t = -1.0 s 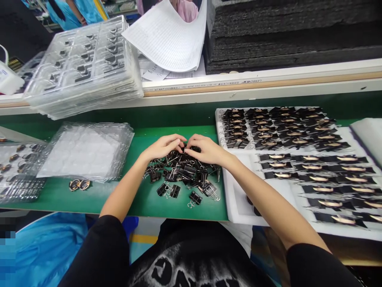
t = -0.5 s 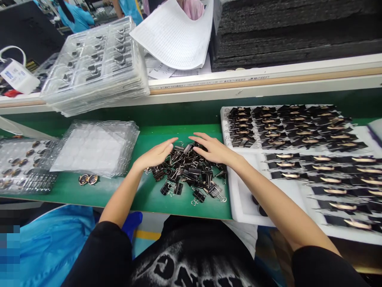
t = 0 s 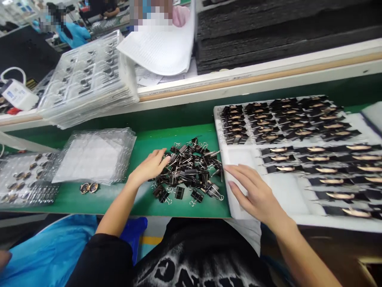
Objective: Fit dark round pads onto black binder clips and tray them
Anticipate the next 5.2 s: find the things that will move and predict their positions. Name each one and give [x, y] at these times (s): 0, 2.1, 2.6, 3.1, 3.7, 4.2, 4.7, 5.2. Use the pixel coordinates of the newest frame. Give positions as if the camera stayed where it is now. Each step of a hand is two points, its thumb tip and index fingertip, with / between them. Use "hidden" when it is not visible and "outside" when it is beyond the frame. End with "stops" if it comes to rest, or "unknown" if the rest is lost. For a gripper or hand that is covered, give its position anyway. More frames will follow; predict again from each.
pile of black binder clips: [188, 169] hidden hidden hidden [225, 166] stops
left hand: [171, 158]/[168, 150] outside outside outside outside unknown
right hand: [231, 183]/[225, 168] outside outside outside outside unknown

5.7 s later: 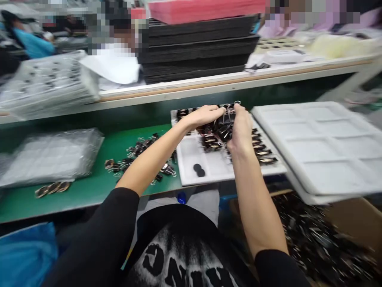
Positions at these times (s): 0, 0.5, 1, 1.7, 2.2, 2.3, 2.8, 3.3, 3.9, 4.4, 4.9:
pile of black binder clips: [140, 159] [140, 159] [135, 160] [143, 158] [142, 159] [142, 159] [140, 160] [137, 152] stops
handful of black binder clips: [222, 125] [135, 145] [133, 143] hidden hidden hidden hidden hidden hidden hidden hidden
dark round pad: [198, 167] [198, 167] [198, 167] [198, 167] [198, 167] [198, 167] [198, 167] [198, 167] [195, 167] [151, 153] [158, 156]
rose-gold watch case: hidden hidden [95, 155] hidden hidden hidden hidden hidden [126, 141] [140, 146] [150, 151]
left hand: [228, 111]/[223, 119] [133, 137]/[138, 137] [129, 149]/[136, 141] [122, 147]/[128, 138] [119, 136]/[126, 125] [123, 128]/[130, 122] [137, 137]/[143, 137] [106, 173]/[112, 162] [131, 150]/[134, 139] [149, 159]/[152, 143] [148, 155]/[153, 147]
right hand: [238, 102]/[233, 110] [131, 129]/[135, 133] [130, 145]/[130, 138] [155, 137]/[149, 131] [160, 137]/[157, 137] [161, 137]/[157, 137] [162, 140]/[158, 139] [175, 132]/[171, 129] [195, 167]/[194, 163] [153, 159]/[150, 147] [159, 158]/[160, 154]

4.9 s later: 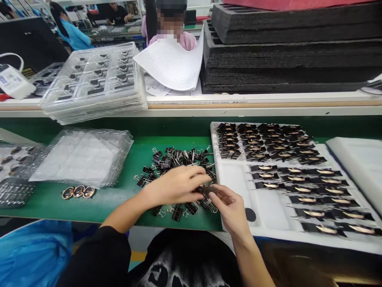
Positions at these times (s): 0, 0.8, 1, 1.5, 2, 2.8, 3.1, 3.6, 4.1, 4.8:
dark round pad: [209, 191] [202, 191] [207, 187] [223, 170] [216, 168] [218, 173] [200, 181] [205, 184] [213, 184] [211, 179]
rose-gold watch case: [208, 192] [205, 193] [210, 190] [222, 170] [217, 169] [218, 175] [200, 181] [206, 184] [214, 185] [212, 181]
black binder clip: hidden [194, 174] [197, 178] [203, 169] [205, 170] [214, 183] [210, 187] [201, 193] [223, 187] hidden
black binder clip: hidden hidden hidden hidden hidden [159, 154] [196, 165] [196, 173] [203, 184] [203, 174]
left hand: [198, 190]/[205, 179] [190, 167]/[183, 171] [197, 179]/[188, 182] [192, 173]/[181, 176] [199, 171]/[187, 177] [162, 149]/[156, 153] [193, 165]/[183, 170] [193, 176]/[183, 176] [197, 182]/[183, 180] [200, 174]/[205, 165]
right hand: [210, 194]/[209, 187] [203, 193]/[200, 185] [207, 194]/[204, 185] [223, 170]/[218, 168] [219, 167]/[212, 163] [219, 172]/[215, 172] [200, 182]/[196, 176] [205, 185]/[201, 181] [207, 188]/[205, 185] [211, 183]/[206, 180]

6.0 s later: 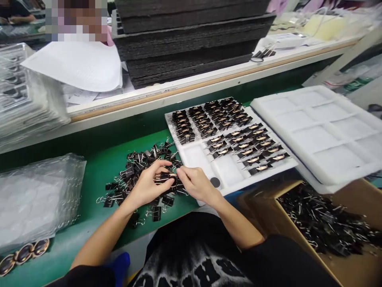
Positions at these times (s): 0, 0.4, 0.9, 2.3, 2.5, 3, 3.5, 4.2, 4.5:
pile of black binder clips: [143, 179] [143, 179] [143, 179] [143, 179] [143, 179] [143, 179] [143, 179] [143, 179] [155, 183]
dark round pad: [168, 175] [212, 171] [229, 156] hidden hidden hidden hidden hidden hidden
dark round pad: [215, 183] [215, 183] [215, 183] [211, 188] [201, 189] [174, 192] [181, 186] [179, 157] [151, 145]
rose-gold watch case: [168, 177] [212, 173] [229, 158] hidden hidden hidden hidden hidden hidden
rose-gold watch case: [41, 247] hidden hidden hidden hidden [20, 269] [78, 242] stops
black binder clip: [160, 178] [205, 174] hidden hidden hidden hidden hidden hidden hidden
black binder clip: [176, 176] [219, 169] [236, 157] hidden hidden hidden hidden hidden hidden
left hand: [173, 180]/[172, 165] [210, 179]/[214, 169] [227, 162]/[227, 161] [60, 223]/[69, 213] [39, 253]/[38, 248] [61, 225]/[55, 217] [43, 252]/[22, 255] [108, 187]/[116, 175] [133, 159]/[142, 157]
right hand: [177, 173]/[180, 183] [230, 172]/[229, 162] [252, 185]/[247, 181] [211, 189]/[214, 185] unknown

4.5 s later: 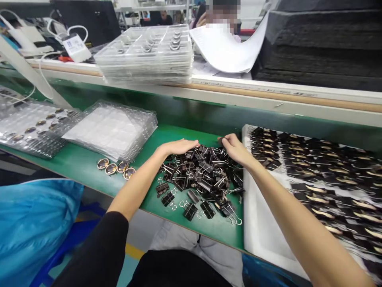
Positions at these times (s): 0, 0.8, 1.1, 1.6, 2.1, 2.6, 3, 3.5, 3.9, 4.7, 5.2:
dark round pad: [222, 140] [225, 145] [223, 145] [224, 143] [228, 141] [219, 142] [188, 143] [188, 143] [188, 143] [188, 143] [187, 139]
left hand: [199, 141]/[202, 146] [169, 126]/[174, 125] [130, 177]/[136, 168] [142, 171]/[141, 170] [136, 174]/[144, 168] [183, 147]/[188, 138] [183, 149]/[184, 141] [187, 149]/[187, 141] [190, 144]/[187, 139] [188, 147]/[190, 138] [186, 143]/[190, 134]
right hand: [221, 138]/[224, 140] [223, 145]/[225, 142] [221, 146]/[223, 142] [222, 142]/[224, 141] [226, 140]/[227, 138] [219, 140]/[217, 139] [194, 144]/[191, 142] [197, 139]/[190, 139] [203, 153]/[202, 149] [198, 137]/[196, 135] [204, 119]/[202, 120]

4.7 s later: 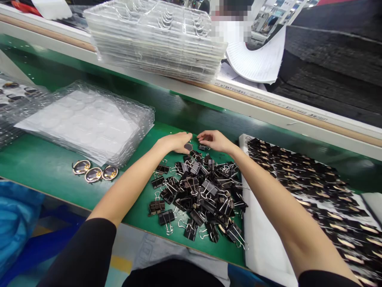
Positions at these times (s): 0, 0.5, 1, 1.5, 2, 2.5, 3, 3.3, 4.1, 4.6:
dark round pad: [188, 147] [188, 143] [194, 145] [196, 144] [194, 141] [186, 145] stops
black binder clip: [204, 147] [202, 146] [202, 146] [202, 145] [198, 139] [183, 141] stops
black binder clip: hidden hidden hidden hidden hidden [195, 148] [201, 144] [205, 146] [200, 145] [198, 146]
left hand: [189, 152]/[190, 143] [187, 147]/[191, 138] [195, 149]/[198, 138] [198, 149]/[202, 137] [196, 147]/[196, 135] [178, 143]/[186, 139] [182, 145]/[181, 140] [183, 145]/[184, 142] [182, 145]/[181, 141] [181, 146]/[180, 141]
right hand: [199, 142]/[197, 140] [206, 123]/[203, 124] [207, 130]/[206, 129] [209, 131]/[206, 130] [209, 122]/[207, 124] [196, 145]/[200, 148] unknown

